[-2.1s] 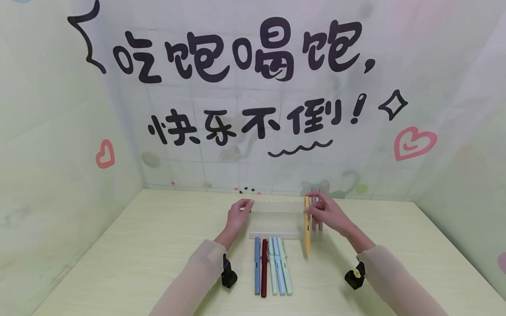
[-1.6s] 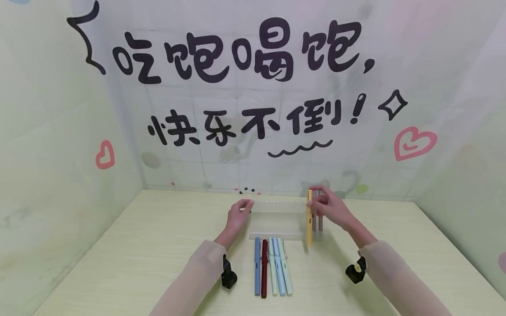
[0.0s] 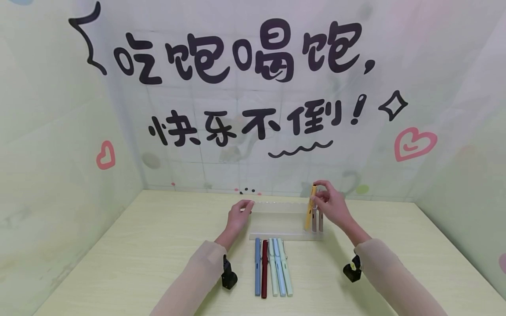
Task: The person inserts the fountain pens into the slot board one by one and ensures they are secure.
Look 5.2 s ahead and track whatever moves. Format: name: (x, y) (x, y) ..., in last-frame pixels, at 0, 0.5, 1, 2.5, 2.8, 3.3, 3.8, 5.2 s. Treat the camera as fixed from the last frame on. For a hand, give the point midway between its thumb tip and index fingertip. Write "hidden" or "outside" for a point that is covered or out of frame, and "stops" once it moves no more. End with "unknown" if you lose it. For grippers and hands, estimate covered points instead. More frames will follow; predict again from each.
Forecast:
right hand: (305, 191) (303, 194) (301, 195) (298, 193) (299, 194) (296, 204) (296, 211) (281, 237)

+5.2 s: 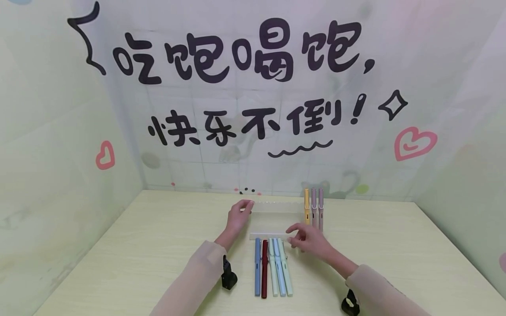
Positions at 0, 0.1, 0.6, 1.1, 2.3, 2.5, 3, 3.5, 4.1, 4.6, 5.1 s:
pale green fountain pen: (285, 267) (285, 267) (285, 267) (287, 268) (303, 272) (304, 273) (310, 269) (307, 262) (304, 251) (301, 239) (304, 226)
right hand: (281, 236) (280, 239) (275, 243) (275, 246) (280, 251) (280, 252) (284, 249) (284, 240) (285, 227) (287, 214) (291, 202)

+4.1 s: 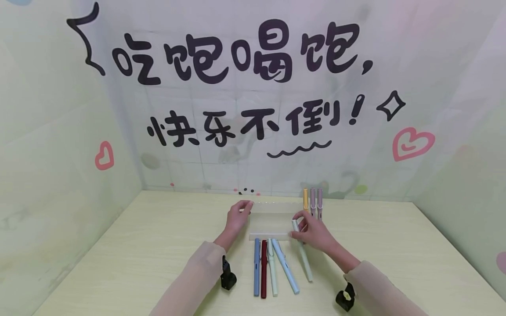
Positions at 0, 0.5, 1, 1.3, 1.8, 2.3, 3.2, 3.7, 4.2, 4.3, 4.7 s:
pale green fountain pen: (303, 251) (301, 239) (303, 226) (304, 221) (304, 212) (303, 209) (301, 209) stops
right hand: (285, 227) (286, 215) (290, 202) (291, 197) (294, 190) (294, 188) (291, 190) (290, 194) stops

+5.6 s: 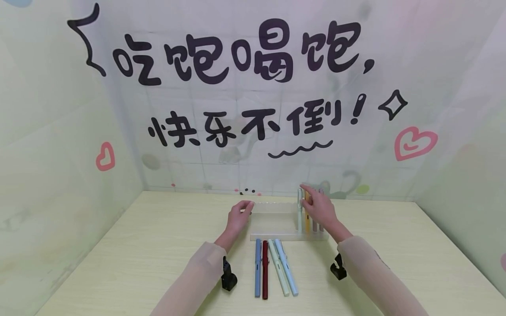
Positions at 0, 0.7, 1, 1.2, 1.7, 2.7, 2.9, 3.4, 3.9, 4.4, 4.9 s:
right hand: (293, 193) (291, 200) (289, 203) (288, 208) (287, 216) (281, 231) (279, 234) (276, 241) (273, 246) (272, 248) (271, 250)

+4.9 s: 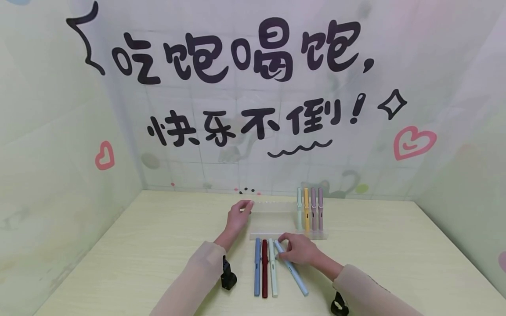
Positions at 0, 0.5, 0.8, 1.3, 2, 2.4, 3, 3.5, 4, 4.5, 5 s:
light blue fountain pen: (291, 268) (293, 267) (296, 266) (296, 260) (291, 246) (290, 238) (293, 228) (293, 221) (295, 214) (295, 208) (294, 209)
right hand: (270, 249) (270, 249) (272, 247) (274, 238) (274, 222) (277, 213) (281, 203) (284, 197) (286, 191) stops

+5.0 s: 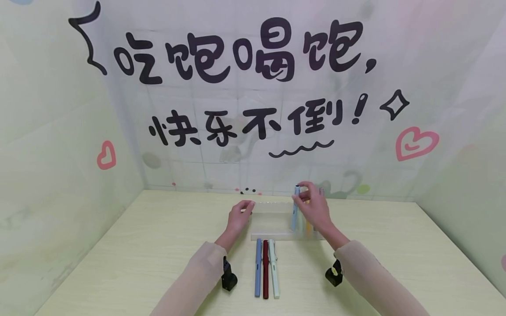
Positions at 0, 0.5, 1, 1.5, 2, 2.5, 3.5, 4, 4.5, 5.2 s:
right hand: (288, 190) (287, 192) (286, 194) (287, 193) (288, 193) (287, 193) (289, 192) (286, 201) (284, 212) (280, 227)

